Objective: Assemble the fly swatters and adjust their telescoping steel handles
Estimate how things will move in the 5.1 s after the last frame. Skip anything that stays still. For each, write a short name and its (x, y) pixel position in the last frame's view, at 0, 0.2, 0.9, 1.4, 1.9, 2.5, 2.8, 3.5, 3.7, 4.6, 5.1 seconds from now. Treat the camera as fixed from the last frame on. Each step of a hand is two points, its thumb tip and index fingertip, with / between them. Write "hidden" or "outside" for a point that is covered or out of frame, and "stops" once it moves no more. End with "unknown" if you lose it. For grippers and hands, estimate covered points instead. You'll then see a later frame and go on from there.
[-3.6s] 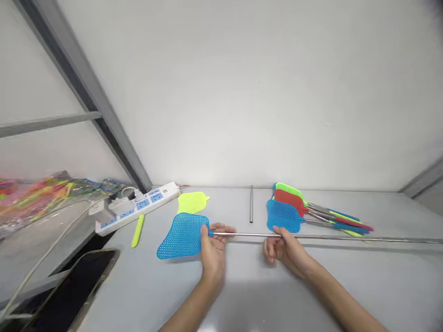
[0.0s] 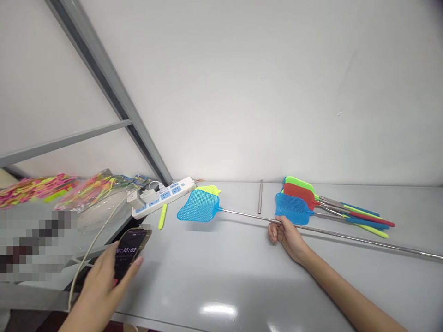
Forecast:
blue fly swatter with extended steel handle: (298, 227) (299, 226) (305, 226) (300, 220) (291, 220) (294, 218) (297, 217) (297, 218) (301, 219) (313, 224) (308, 227)
left hand: (148, 257)/(134, 237) (203, 248)/(200, 231) (213, 208)/(223, 210) (216, 209)/(227, 212) (215, 209)/(227, 213) (218, 208)/(229, 211) (218, 207)/(230, 210) (218, 207)/(232, 212) (218, 209)/(232, 214) (230, 215)/(247, 222) (225, 214)/(237, 217)
right hand: (276, 217)/(277, 236) (276, 216)/(276, 235) (272, 214)/(273, 235) (272, 211)/(273, 231) (273, 210)/(272, 232) (272, 210)/(271, 230) (273, 208)/(272, 229) (274, 208)/(274, 230) (273, 211)/(274, 234) (270, 214)/(269, 240) (267, 217)/(267, 235)

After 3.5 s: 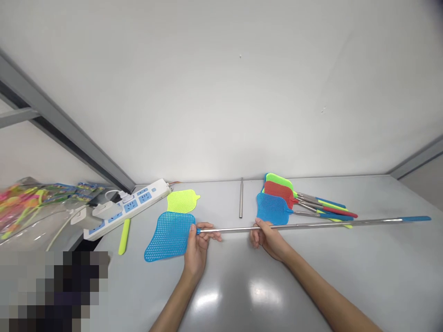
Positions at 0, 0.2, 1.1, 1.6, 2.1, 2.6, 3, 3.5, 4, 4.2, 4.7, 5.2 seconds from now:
blue fly swatter with extended steel handle: (280, 227) (285, 228) (296, 233) (291, 236) (295, 240) (294, 237) (294, 238) (296, 242) (293, 244) (290, 235) (274, 225) (280, 224)
left hand: (195, 222)/(212, 225) (195, 225)/(211, 227) (209, 232)/(229, 237) (203, 231)/(217, 232) (205, 235)/(222, 235) (209, 236)/(224, 234) (211, 237)/(226, 236) (207, 233)/(222, 233) (201, 232)/(214, 233) (186, 234)/(202, 231) (177, 235)/(190, 223) (195, 234)/(209, 217)
right hand: (257, 215)/(258, 240) (256, 219)/(258, 244) (253, 224)/(252, 253) (251, 227)/(250, 248) (250, 230)/(247, 257) (252, 228)/(246, 257) (250, 230)/(247, 257) (243, 246)/(245, 256) (242, 253)/(245, 256) (258, 225)/(262, 246) (278, 209)/(280, 233) (279, 213)/(267, 229)

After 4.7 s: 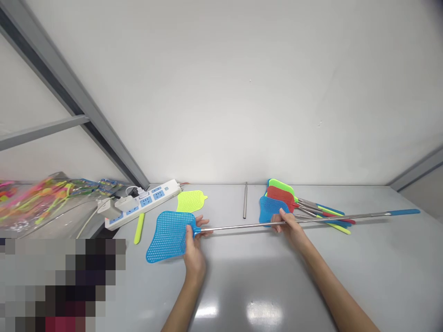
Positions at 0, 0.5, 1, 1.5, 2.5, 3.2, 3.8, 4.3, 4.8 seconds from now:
blue fly swatter with extended steel handle: (276, 224) (281, 224) (287, 223) (287, 225) (290, 228) (284, 229) stops
left hand: (189, 228)/(200, 219) (205, 228)/(217, 215) (212, 229)/(225, 219) (213, 230)/(229, 223) (220, 228)/(237, 226) (219, 231)/(235, 224) (219, 232)/(235, 223) (220, 230)/(238, 227) (221, 229)/(235, 232)
right hand: (280, 211)/(281, 233) (281, 214)/(269, 228) (283, 214)/(268, 225) (274, 216)/(259, 233) (263, 221)/(246, 238) (258, 222)/(240, 238) (256, 223)/(238, 237) (254, 222)/(238, 242) (254, 224)/(240, 246)

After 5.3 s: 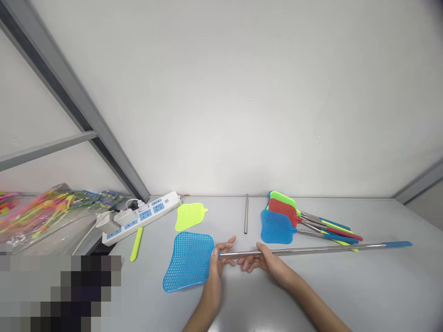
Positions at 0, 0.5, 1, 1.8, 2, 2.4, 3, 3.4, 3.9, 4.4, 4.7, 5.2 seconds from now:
left hand: (219, 247)/(230, 248) (216, 248)/(224, 258) (216, 247)/(223, 258) (212, 246)/(221, 251) (213, 245)/(220, 248) (215, 245)/(223, 243) (214, 245)/(224, 243) (215, 245)/(228, 243) stops

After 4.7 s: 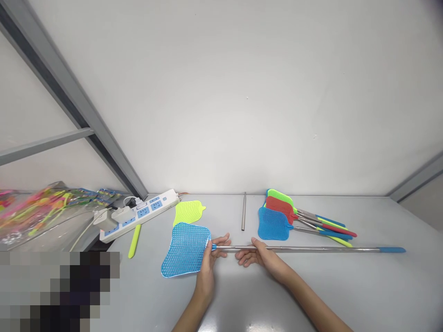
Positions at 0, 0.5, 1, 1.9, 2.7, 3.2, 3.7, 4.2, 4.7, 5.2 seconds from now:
blue fly swatter with extended steel handle: (281, 248) (281, 248) (284, 247) (291, 250) (287, 252) (287, 249) (286, 242) (280, 242) (283, 241) (293, 242)
left hand: (211, 242)/(225, 239) (212, 242)/(225, 237) (216, 242)/(230, 238) (221, 244)/(235, 234) (224, 243)/(241, 238) (217, 236)/(227, 238) (209, 232)/(212, 229) (182, 232)/(183, 224) (187, 233)/(183, 227) (192, 241)/(187, 236)
right hand: (252, 236)/(240, 257) (252, 235)/(241, 258) (253, 235)/(239, 257) (254, 237)/(236, 261) (247, 238)/(229, 256) (252, 236)/(250, 252) (265, 229)/(269, 244) (266, 231)/(269, 242) (270, 231)/(271, 242) (267, 234)/(266, 251)

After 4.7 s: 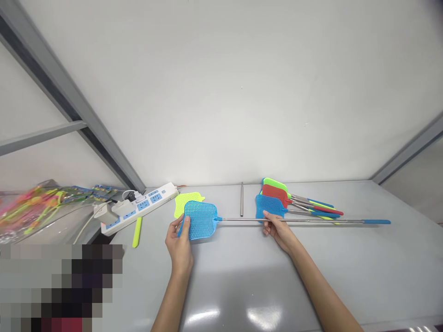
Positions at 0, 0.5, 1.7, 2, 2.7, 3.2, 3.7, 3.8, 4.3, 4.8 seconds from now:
blue fly swatter with extended steel handle: (278, 220) (287, 220) (289, 222) (285, 221) (281, 216) (285, 216) (282, 218) (282, 219) (278, 223) (277, 222)
left hand: (189, 220)/(184, 215) (194, 226)/(189, 223) (197, 229)/(192, 225) (194, 224)/(188, 219) (189, 223)/(178, 217) (213, 228)/(210, 216) (220, 233)/(222, 219) (221, 235)/(224, 226) (230, 252)/(227, 261) (233, 244)/(232, 252)
right hand: (266, 213)/(267, 223) (264, 216)/(263, 231) (262, 216)/(263, 235) (263, 214)/(271, 234) (277, 208)/(279, 223) (277, 208)/(279, 222) (275, 209)/(280, 224) (276, 209)/(281, 226) (281, 208)/(286, 224) (280, 209)/(285, 224)

